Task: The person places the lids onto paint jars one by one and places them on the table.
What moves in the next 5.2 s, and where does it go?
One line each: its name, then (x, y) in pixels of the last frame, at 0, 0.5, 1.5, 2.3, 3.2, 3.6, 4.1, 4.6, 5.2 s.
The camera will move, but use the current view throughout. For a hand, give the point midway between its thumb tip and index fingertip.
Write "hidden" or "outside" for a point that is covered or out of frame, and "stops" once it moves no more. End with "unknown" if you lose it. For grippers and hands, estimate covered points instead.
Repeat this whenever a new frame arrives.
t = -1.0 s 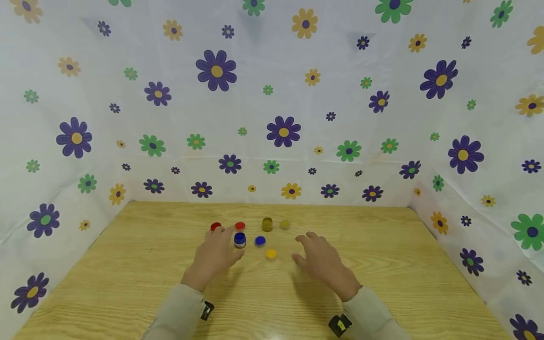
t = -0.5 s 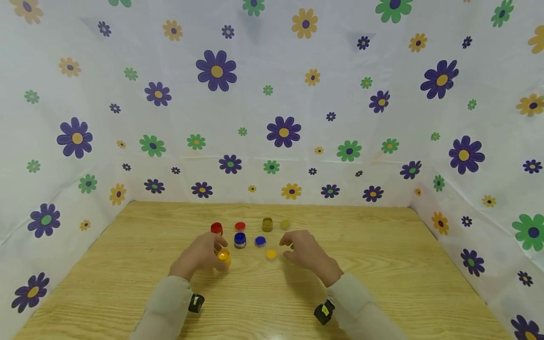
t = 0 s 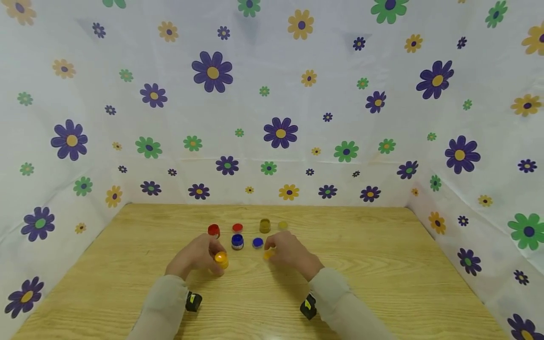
yellow paint jar: (221, 260) (223, 260) (242, 262) (251, 264) (258, 265) (259, 265) (259, 266) (259, 267) (261, 270)
yellow jar lid: (268, 255) (268, 255) (278, 258) (280, 256) (267, 259) (265, 260) stops
left hand: (219, 257) (222, 257) (239, 261) (247, 263) (255, 265) (256, 264) (257, 265) (258, 266) (259, 269)

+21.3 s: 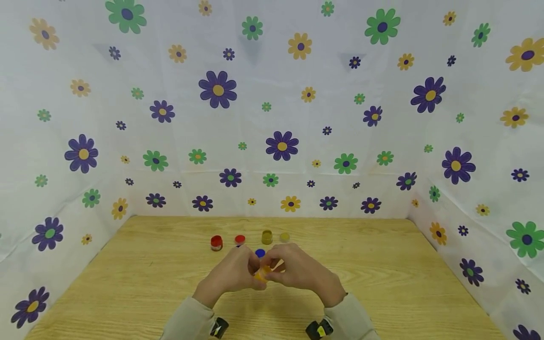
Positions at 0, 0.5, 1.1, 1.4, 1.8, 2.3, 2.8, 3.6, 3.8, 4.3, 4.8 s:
yellow paint jar: (260, 276) (260, 275) (260, 275) (260, 275) (260, 274) (260, 275) (260, 274) (216, 257) (211, 262) (205, 270) (200, 272)
yellow jar lid: (265, 271) (265, 270) (265, 270) (266, 270) (265, 270) (265, 270) (265, 269) (217, 253) (212, 258) (205, 266) (200, 267)
left hand: (258, 275) (258, 276) (258, 275) (258, 276) (259, 274) (259, 275) (258, 276) (214, 257) (211, 259) (200, 266) (210, 255)
right hand: (256, 267) (255, 266) (255, 267) (255, 266) (254, 266) (254, 268) (255, 267) (259, 256) (260, 257) (261, 257) (265, 254)

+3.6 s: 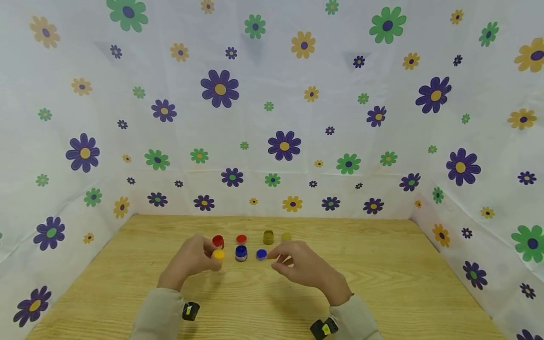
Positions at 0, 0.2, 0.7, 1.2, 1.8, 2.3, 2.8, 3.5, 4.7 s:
yellow paint jar: (218, 258) (213, 263) (206, 270) (202, 273) stops
yellow jar lid: (218, 254) (214, 259) (206, 267) (202, 268) stops
blue paint jar: (241, 253) (241, 253) (241, 253) (241, 253) (241, 253) (238, 249) (243, 252) (258, 264) (271, 273)
blue jar lid: (261, 254) (261, 254) (261, 254) (261, 254) (261, 254) (261, 254) (261, 254) (277, 262) (286, 265)
left hand: (215, 257) (212, 260) (201, 266) (211, 255) (238, 247) (234, 249) (241, 254) (255, 264) (265, 274)
right hand: (261, 257) (262, 258) (262, 258) (267, 255) (268, 254) (266, 253) (250, 250) (265, 258) (272, 263)

